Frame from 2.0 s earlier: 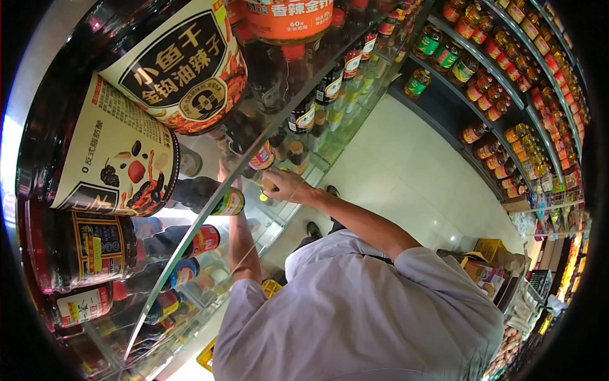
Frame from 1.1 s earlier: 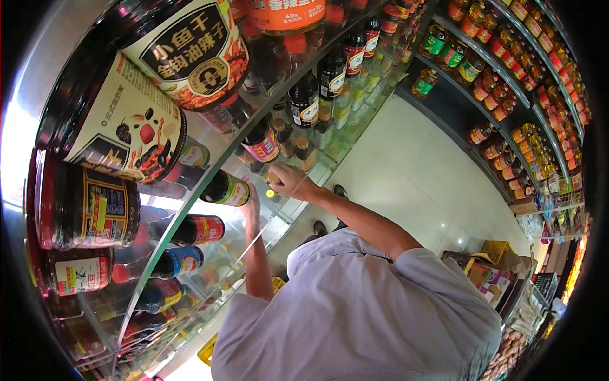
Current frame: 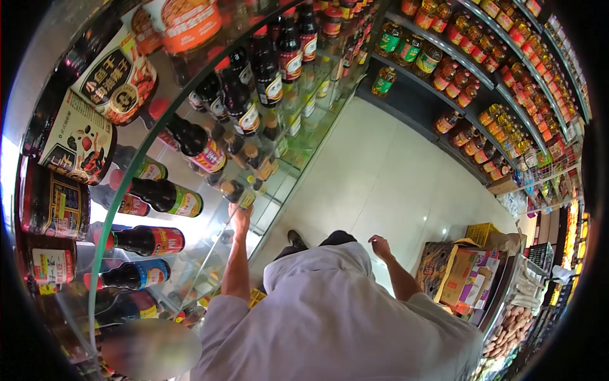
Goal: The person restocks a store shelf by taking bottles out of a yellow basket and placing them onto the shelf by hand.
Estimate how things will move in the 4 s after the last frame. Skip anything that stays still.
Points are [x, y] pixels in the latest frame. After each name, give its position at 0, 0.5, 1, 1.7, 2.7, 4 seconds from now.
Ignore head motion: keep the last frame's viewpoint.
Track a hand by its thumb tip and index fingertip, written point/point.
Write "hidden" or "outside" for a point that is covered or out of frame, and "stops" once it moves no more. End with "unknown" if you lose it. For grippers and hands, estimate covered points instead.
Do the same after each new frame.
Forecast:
left hand: [251, 208]/[241, 198] [276, 243]/[275, 239] [336, 311]/[330, 304] outside outside [213, 358]/[212, 356]
right hand: [373, 241]/[368, 242] [393, 245]/[388, 242] [396, 238]/[390, 238] [341, 317]/[336, 318] [281, 345]/[271, 339] outside

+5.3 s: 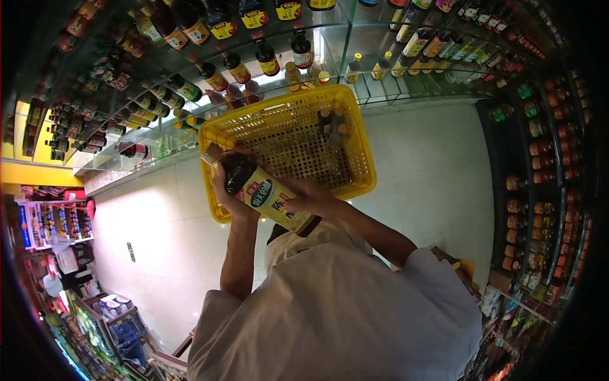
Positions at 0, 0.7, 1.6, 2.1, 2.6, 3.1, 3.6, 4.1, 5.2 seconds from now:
dark vinegar bottle with tan cap: [264, 192] [249, 274] [446, 255] [482, 229] [491, 172] [483, 119] [450, 91] [413, 49] [380, 42]
left hand: [214, 168]/[246, 152] [199, 261]/[217, 248] [444, 225]/[454, 221] [486, 198]/[488, 200] [511, 159]/[504, 156] [446, 111]/[443, 122] [434, 70]/[442, 76] [393, 39]/[399, 47] [356, 38]/[355, 40]
right hand: [281, 207]/[272, 187] [276, 269]/[274, 265] [462, 256]/[461, 243] [486, 233]/[488, 220] [482, 191]/[480, 172] [480, 126]/[482, 108] [458, 98]/[458, 77] [436, 63]/[432, 48] [395, 42]/[394, 37]

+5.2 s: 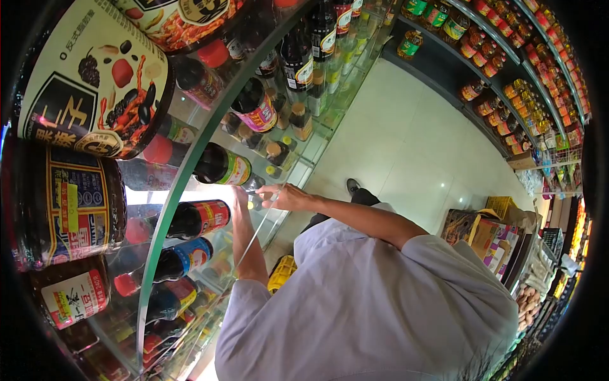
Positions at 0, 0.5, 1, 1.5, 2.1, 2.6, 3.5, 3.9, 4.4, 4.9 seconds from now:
dark vinegar bottle with tan cap: [252, 186] [238, 192] [219, 183] [204, 177] [202, 176] [206, 178] [220, 162] stops
left hand: [231, 187]/[232, 184] [231, 186]/[228, 181] [229, 180]/[215, 171] [216, 167]/[203, 156] [227, 169]/[214, 156] [226, 168]/[212, 155] [217, 187]/[204, 185] [295, 250]/[293, 244] [361, 306]/[355, 302] [360, 357]/[354, 357]
right hand: [265, 205]/[258, 191] [253, 201]/[250, 190] [227, 190]/[224, 178] [286, 201]/[281, 192] [304, 195]/[301, 191] [321, 193]/[318, 189] [383, 186]/[377, 184] [384, 198]/[379, 199] [392, 247]/[383, 247] [365, 300]/[357, 294]

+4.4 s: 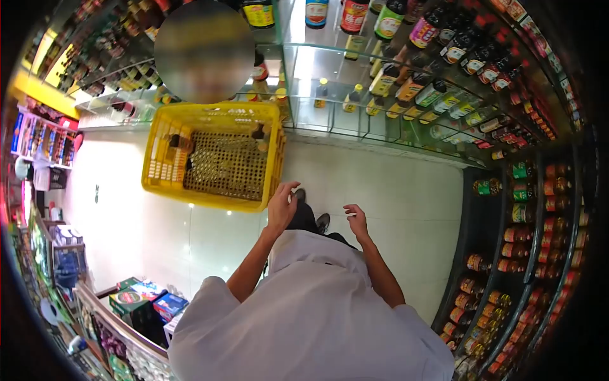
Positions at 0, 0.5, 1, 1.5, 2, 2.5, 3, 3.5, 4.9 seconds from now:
dark vinegar bottle with tan cap: [258, 132] [258, 132] [258, 132] [258, 132] [257, 135] [235, 145] [145, 185] [170, 286] [397, 236]
left hand: [293, 195]/[297, 185] [214, 238]/[215, 228] [174, 248]/[175, 243] [161, 216]/[158, 208] [143, 194]/[143, 188] [128, 168]/[129, 162] [149, 195]/[148, 168] [185, 285]/[186, 268] [384, 237]/[411, 219]
right hand: [349, 216]/[346, 206] [289, 210]/[291, 199] [258, 212]/[277, 198] [250, 159]/[254, 146] [258, 129]/[258, 123] [231, 143]/[237, 138] [113, 167]/[119, 164] [123, 299]/[131, 310] [413, 235]/[421, 249]

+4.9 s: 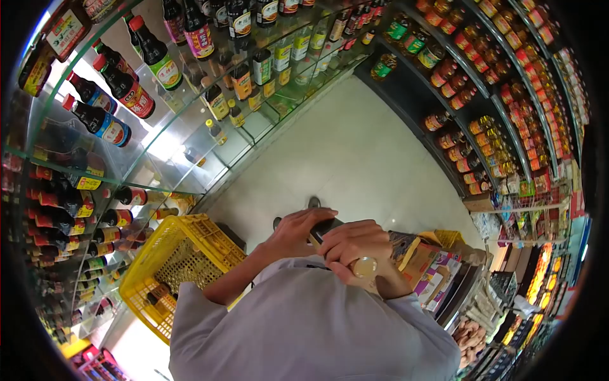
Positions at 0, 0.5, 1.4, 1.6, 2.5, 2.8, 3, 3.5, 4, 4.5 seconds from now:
dark vinegar bottle with tan cap: [333, 238] [264, 152] [197, 126] [191, 124] [190, 126] [183, 114] [179, 112] [176, 110] [179, 116] [180, 114]
left hand: [327, 243]/[331, 214] [243, 154]/[263, 151] [192, 125]/[190, 126] [189, 123]/[188, 126] [184, 125]/[190, 127] [186, 125]/[177, 118] [187, 123]/[176, 112] [179, 109]/[175, 104] [182, 123]/[180, 118] [179, 124]/[176, 118]
right hand: [331, 258]/[348, 262] [266, 195]/[269, 190] [210, 147]/[193, 136] [204, 142]/[188, 130] [192, 130]/[182, 121] [178, 113]/[175, 107] [174, 111]/[174, 102] [173, 103]/[173, 101] [169, 105]/[170, 93] [171, 106]/[170, 96]

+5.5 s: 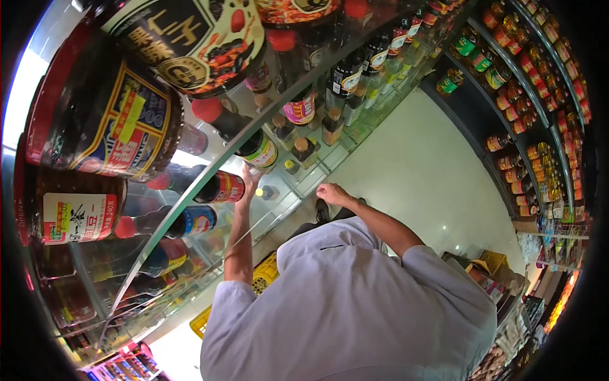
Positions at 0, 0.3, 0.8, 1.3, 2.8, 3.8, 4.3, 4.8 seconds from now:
dark vinegar bottle with tan cap: [228, 322] [228, 322] [228, 322] [228, 322] [228, 322] [226, 322] [234, 327] [246, 377]
left hand: [265, 169]/[255, 158] [260, 178]/[248, 172] [308, 239]/[307, 234] [359, 294]/[361, 283] [263, 376]/[254, 372] [221, 333]/[221, 329] [224, 340]/[222, 336] [246, 380]/[228, 377]
right hand: [317, 194]/[318, 191] [361, 193]/[358, 193] [406, 229]/[402, 228] [411, 253]/[404, 250] [288, 360]/[282, 354] [220, 339]/[214, 330] [224, 339]/[225, 332] outside

